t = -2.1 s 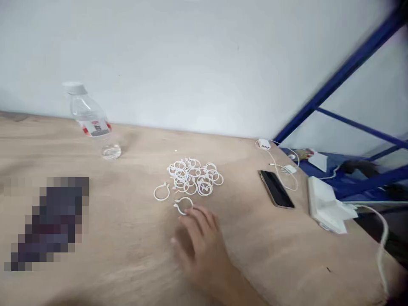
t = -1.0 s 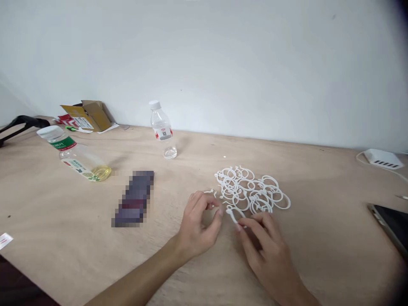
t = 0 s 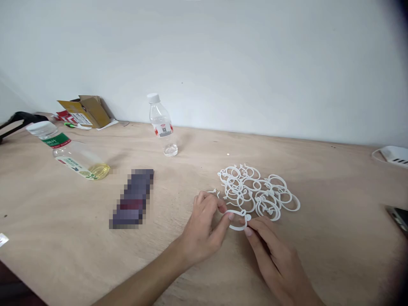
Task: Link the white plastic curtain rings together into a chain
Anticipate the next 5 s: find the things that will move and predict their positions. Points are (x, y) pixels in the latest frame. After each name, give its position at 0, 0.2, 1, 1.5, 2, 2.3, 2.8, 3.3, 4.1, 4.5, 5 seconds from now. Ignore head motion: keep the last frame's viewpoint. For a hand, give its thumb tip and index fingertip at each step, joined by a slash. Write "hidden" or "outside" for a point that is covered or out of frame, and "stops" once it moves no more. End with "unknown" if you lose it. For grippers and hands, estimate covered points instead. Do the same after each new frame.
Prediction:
white plastic curtain ring: (237, 220) (234, 221) (237, 230) (235, 236) (225, 229) (227, 232) (225, 236) (227, 233) (228, 261) stops
white plastic curtain ring: (212, 196) (212, 196) (212, 196) (212, 196) (212, 196) (212, 196) (212, 196) (212, 200) (229, 224) (228, 228) (243, 257)
left hand: (229, 215)/(228, 216) (232, 219)/(229, 220) (242, 233)/(238, 232) (235, 223)/(226, 239) (234, 218)/(228, 230) (240, 230)/(227, 241) (241, 233)/(224, 242) (222, 206)/(217, 203) (243, 238)/(238, 215) (244, 242)/(242, 228) (248, 267)/(255, 247)
right hand: (249, 231)/(241, 230) (246, 228)/(242, 230) (252, 228)/(240, 225) (248, 232)/(241, 236) (240, 234)/(236, 232) (246, 230)/(241, 237) (246, 232)/(253, 254) (249, 234)/(248, 248) (255, 227)/(241, 217) (250, 227)/(238, 228) (259, 220)/(252, 210)

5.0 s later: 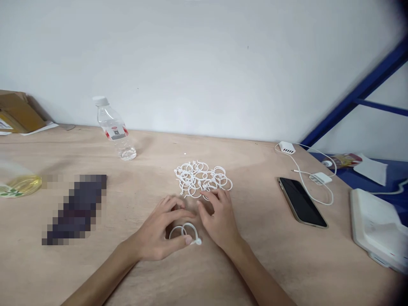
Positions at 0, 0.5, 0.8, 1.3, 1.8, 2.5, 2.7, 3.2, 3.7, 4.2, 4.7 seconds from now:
white plastic curtain ring: (189, 232) (195, 246) stops
white plastic curtain ring: hidden (175, 202) (173, 197) (185, 210) (170, 208) (175, 225) (176, 237) (181, 232) stops
white plastic curtain ring: hidden hidden hidden hidden hidden (210, 197) (208, 197) (195, 200) (183, 206) (181, 207) (186, 212)
left hand: (189, 235)/(197, 220) (179, 201)/(185, 210) (178, 205)/(180, 218) (189, 220)/(190, 216) (186, 218)/(176, 221) (180, 221)/(190, 204) (184, 223)/(192, 205) (184, 214)/(186, 193) (181, 209)/(184, 204) (179, 210)/(185, 210) (188, 221)/(189, 207)
right hand: (202, 201)/(198, 194) (194, 210)/(187, 214) (197, 205)/(192, 201) (194, 208)/(188, 213) (193, 211)/(187, 218) (205, 197)/(205, 194) (203, 197)/(202, 196) (198, 201)/(193, 204) (189, 205)/(187, 201) (188, 203)/(186, 200) (191, 201)/(185, 201)

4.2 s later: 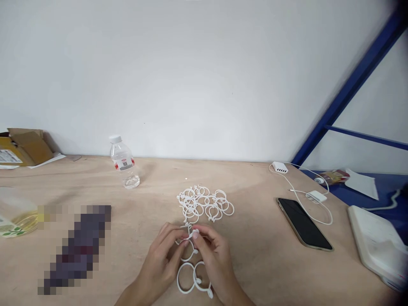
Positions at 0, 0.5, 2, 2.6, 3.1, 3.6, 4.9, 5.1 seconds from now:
white plastic curtain ring: (187, 235) (192, 241) (185, 239) (186, 236) (181, 248) (183, 257) stops
white plastic curtain ring: hidden hidden (182, 229) (182, 219) (182, 219) (182, 219) (184, 248) (185, 246)
left hand: (185, 240)/(191, 239) (195, 251)/(195, 236) (182, 226)/(179, 233) (184, 239)/(186, 227) (190, 245)/(189, 250) (179, 226)/(183, 229) (192, 249)/(190, 239) (191, 247)/(193, 234)
right hand: (194, 230)/(191, 227) (197, 229)/(190, 229) (196, 231)/(191, 231) (197, 229)/(194, 228) (191, 237)/(187, 242) (193, 240)/(188, 247) (193, 234)/(192, 240) (194, 233)/(192, 238)

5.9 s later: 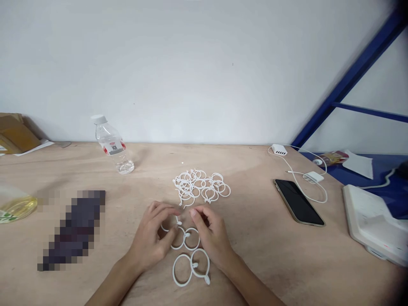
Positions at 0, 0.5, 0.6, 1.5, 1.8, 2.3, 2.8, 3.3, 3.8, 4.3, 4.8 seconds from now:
white plastic curtain ring: (187, 199) (187, 203) (187, 206) (181, 217) (179, 220) (179, 219) (176, 223) (177, 227) (182, 239) stops
white plastic curtain ring: hidden hidden hidden hidden hidden hidden hidden hidden (209, 194) (203, 208) (187, 220)
left hand: (176, 224)/(182, 219) (180, 217)/(186, 207) (181, 219)/(189, 208) (176, 214)/(184, 204) (180, 220)/(182, 217) (183, 228)/(183, 208) (179, 222)/(181, 218) (182, 227)/(182, 227) (185, 232)/(189, 220) (182, 224)/(188, 217) (179, 218)/(183, 225)
right hand: (193, 211)/(188, 217) (192, 215)/(183, 206) (191, 215)/(182, 206) (191, 226)/(191, 223) (190, 221)/(191, 219) (191, 210)/(190, 216) (188, 215)/(186, 223) (195, 212)/(194, 215) (208, 201)/(207, 201) (209, 200)/(207, 205) (197, 206)/(194, 214)

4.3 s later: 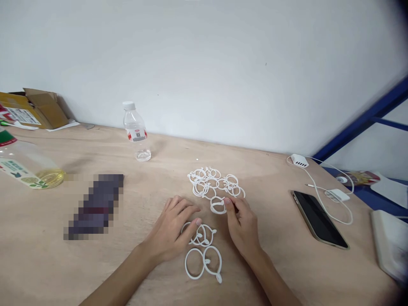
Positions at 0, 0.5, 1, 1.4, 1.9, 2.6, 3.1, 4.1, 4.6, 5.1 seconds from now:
white plastic curtain ring: (219, 207) (203, 215) (203, 212) (204, 218) (199, 221) (191, 226) (198, 233) hidden hidden hidden
white plastic curtain ring: hidden (201, 202) (201, 202) (201, 202) (201, 202) (198, 201) (199, 206) (195, 210) (190, 202) (191, 215)
left hand: (198, 219)/(203, 213) (197, 212)/(198, 220) (201, 218)/(204, 221) (202, 226)/(204, 217) (203, 227)/(208, 213) (198, 231)/(203, 214) (192, 215)/(197, 226) (203, 218)/(201, 201) (189, 208)/(194, 196) (191, 214)/(197, 212)
right hand: (227, 200)/(223, 204) (215, 204)/(209, 211) (209, 212)/(204, 211) (210, 212)/(208, 213) (209, 211)/(202, 211) (201, 200)/(203, 206) (202, 205)/(198, 203) unknown

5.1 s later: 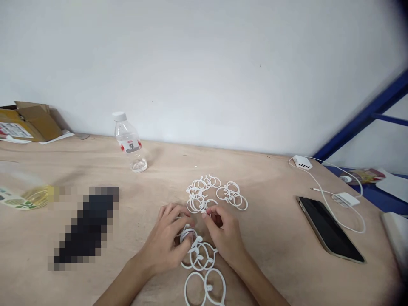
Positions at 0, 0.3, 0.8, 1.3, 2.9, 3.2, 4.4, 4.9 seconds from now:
white plastic curtain ring: (189, 235) (195, 228) (195, 228) (195, 228) (195, 228) (195, 228) (195, 228) hidden
white plastic curtain ring: (209, 207) (200, 211) (193, 215) (189, 213) hidden (205, 202) (196, 221) (192, 227)
left hand: (189, 232)/(197, 229) (192, 229)/(200, 214) (188, 221)/(195, 215) (185, 216)/(191, 213) unknown
right hand: (206, 213)/(205, 217) (203, 214)/(202, 219) (203, 216)/(200, 224) (200, 217)/(196, 224) unknown

